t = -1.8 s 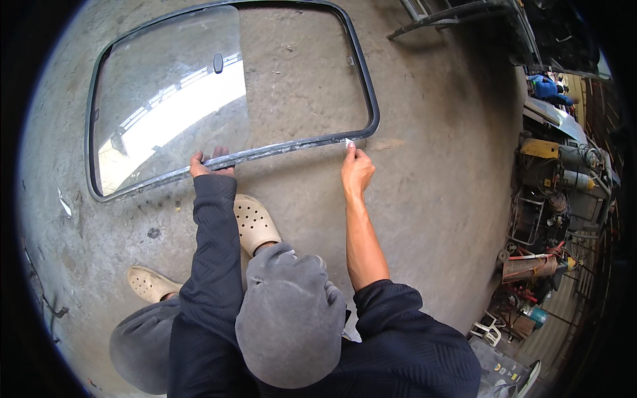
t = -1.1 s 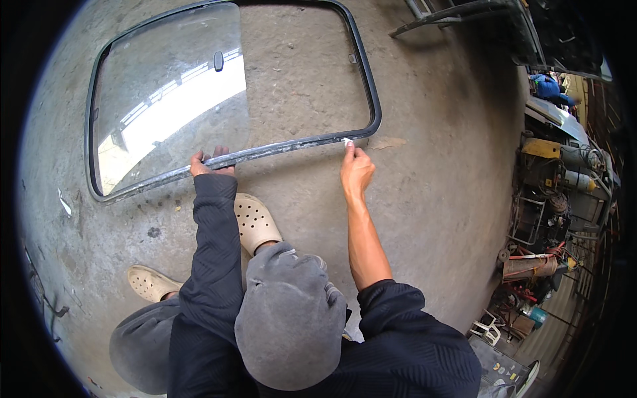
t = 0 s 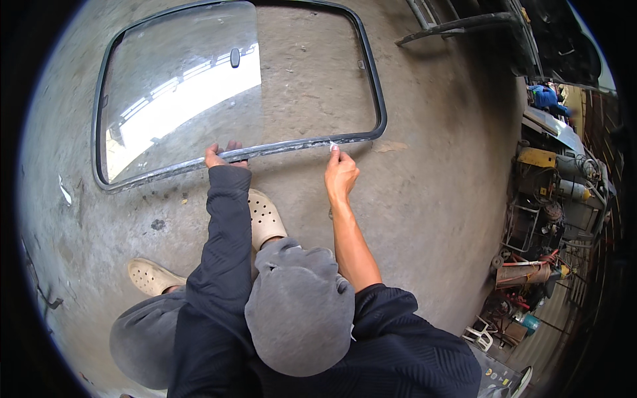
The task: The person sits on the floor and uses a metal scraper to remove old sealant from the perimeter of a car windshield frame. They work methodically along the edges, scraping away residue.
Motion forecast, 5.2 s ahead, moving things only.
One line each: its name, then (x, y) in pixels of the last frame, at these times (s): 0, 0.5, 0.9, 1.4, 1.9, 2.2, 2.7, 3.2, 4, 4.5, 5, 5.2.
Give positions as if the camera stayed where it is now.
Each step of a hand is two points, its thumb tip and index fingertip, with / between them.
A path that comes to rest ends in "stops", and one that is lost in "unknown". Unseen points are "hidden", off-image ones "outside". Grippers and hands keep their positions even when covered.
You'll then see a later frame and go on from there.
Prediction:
metal scraper: (333, 152) (323, 154) (333, 155) (326, 155) (313, 157) (311, 156) (310, 158) (304, 159) (297, 186) stops
right hand: (331, 147)/(330, 157) (326, 150)/(326, 162) (332, 149)/(330, 161) (327, 150)/(328, 161) (318, 150)/(319, 162) (322, 150)/(324, 161) (316, 151)/(319, 163) (311, 152)/(312, 164) (304, 154)/(306, 165) stops

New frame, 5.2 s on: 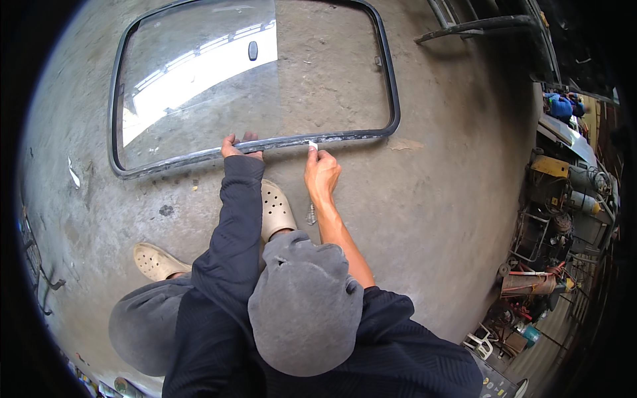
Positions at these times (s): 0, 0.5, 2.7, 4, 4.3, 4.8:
black-framed sliding glass vehicle window: (252, 74) (255, 73) (267, 73) stops
metal scraper: (312, 179) (322, 175) (351, 164) (349, 157) (344, 159) (338, 159)
left hand: (231, 134)/(236, 139) (231, 134)/(236, 139) (188, 164)/(217, 147) (187, 169)/(219, 145) stops
right hand: (317, 146)/(318, 156) (318, 146)/(319, 157) (353, 127)/(345, 145) (344, 124)/(343, 141) (340, 125)/(339, 142) (332, 127)/(333, 143)

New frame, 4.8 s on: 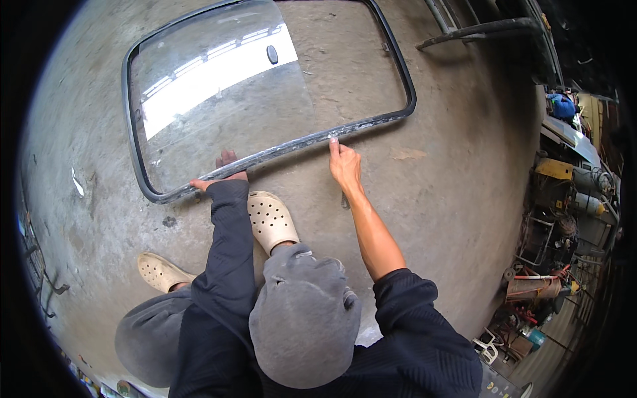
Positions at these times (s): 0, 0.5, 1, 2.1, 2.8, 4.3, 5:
metal scraper: (339, 170) (341, 172) (339, 174) (328, 178) (330, 177) (310, 187) (326, 181)
left hand: (188, 182)/(219, 158) (188, 183)/(219, 158) (190, 184)/(221, 159) (188, 187)/(219, 161) (191, 186)/(221, 161) (201, 187)/(231, 162) (204, 189)/(234, 163)
right hand: (333, 138)/(335, 154) (338, 138)/(337, 154) (334, 140)/(332, 156) (322, 144)/(322, 161) (327, 143)/(324, 159) (302, 152)/(305, 169) (320, 148)/(320, 162)

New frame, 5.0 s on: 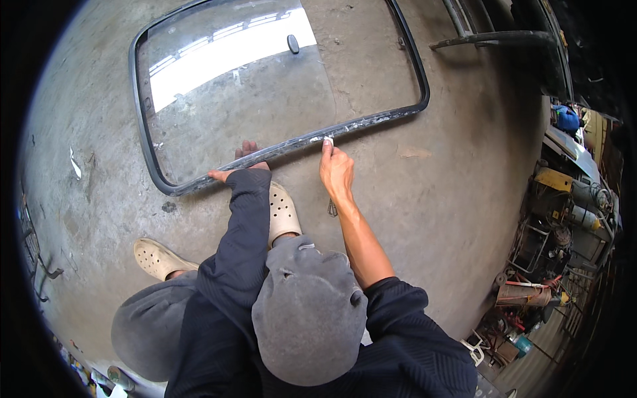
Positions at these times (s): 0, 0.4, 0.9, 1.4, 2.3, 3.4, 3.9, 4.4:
metal scraper: (330, 174) (334, 174) (327, 176) (323, 179) (325, 176) (303, 183) (298, 186) (300, 187)
right hand: (327, 141)/(326, 155) (329, 141)/(329, 156) (320, 142)/(320, 158) (317, 144)/(316, 161) (320, 143)/(320, 160) (297, 154)/(300, 166) (292, 155)/(296, 169) (293, 155)/(294, 168)

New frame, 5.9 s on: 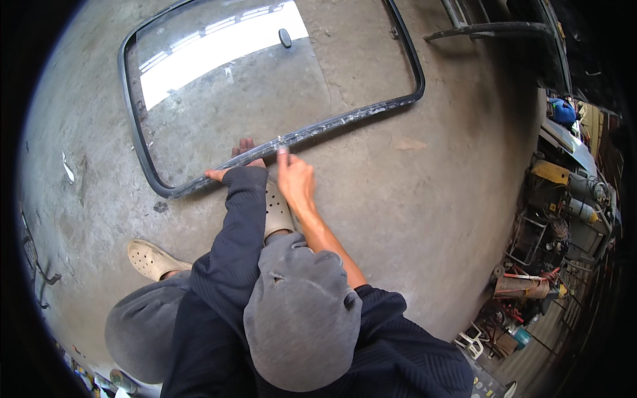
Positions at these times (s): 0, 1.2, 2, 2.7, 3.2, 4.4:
black-framed sliding glass vehicle window: (266, 72) (268, 70) (274, 67) (273, 69) (281, 67) (283, 56)
metal scraper: (289, 176) (293, 168) (346, 161) (326, 151) (347, 138) (333, 127)
left hand: (203, 175)/(235, 148) (204, 170)/(238, 144) (179, 186)/(208, 169) (188, 184)/(214, 169) (199, 183)/(228, 164) (199, 164)/(241, 141)
right hand: (284, 148)/(286, 163) (291, 132)/(294, 135) (344, 124)/(335, 139) (319, 140)/(327, 147) (342, 127)/(348, 141) (329, 119)/(339, 130)

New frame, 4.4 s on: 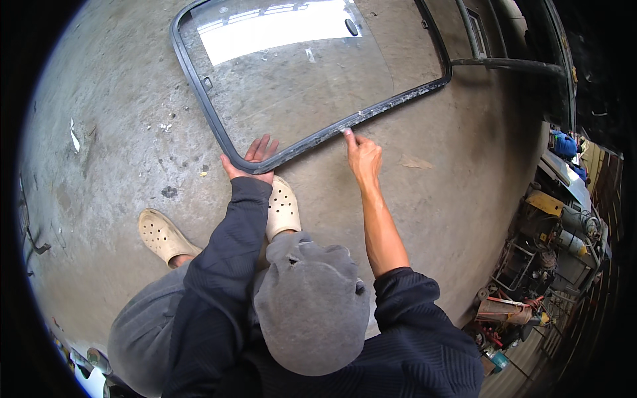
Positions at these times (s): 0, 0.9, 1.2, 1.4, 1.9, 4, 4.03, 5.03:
metal scraper: (349, 138) (340, 140) (351, 136) (342, 138) (335, 141) (308, 159) (312, 158) (305, 157)
right hand: (347, 131)/(354, 142) (340, 135)/(346, 144) (350, 129)/(355, 138) (344, 132)/(350, 142) (335, 136)/(341, 147) (314, 152)/(318, 164) (317, 150)/(321, 163) (306, 152)/(312, 165)

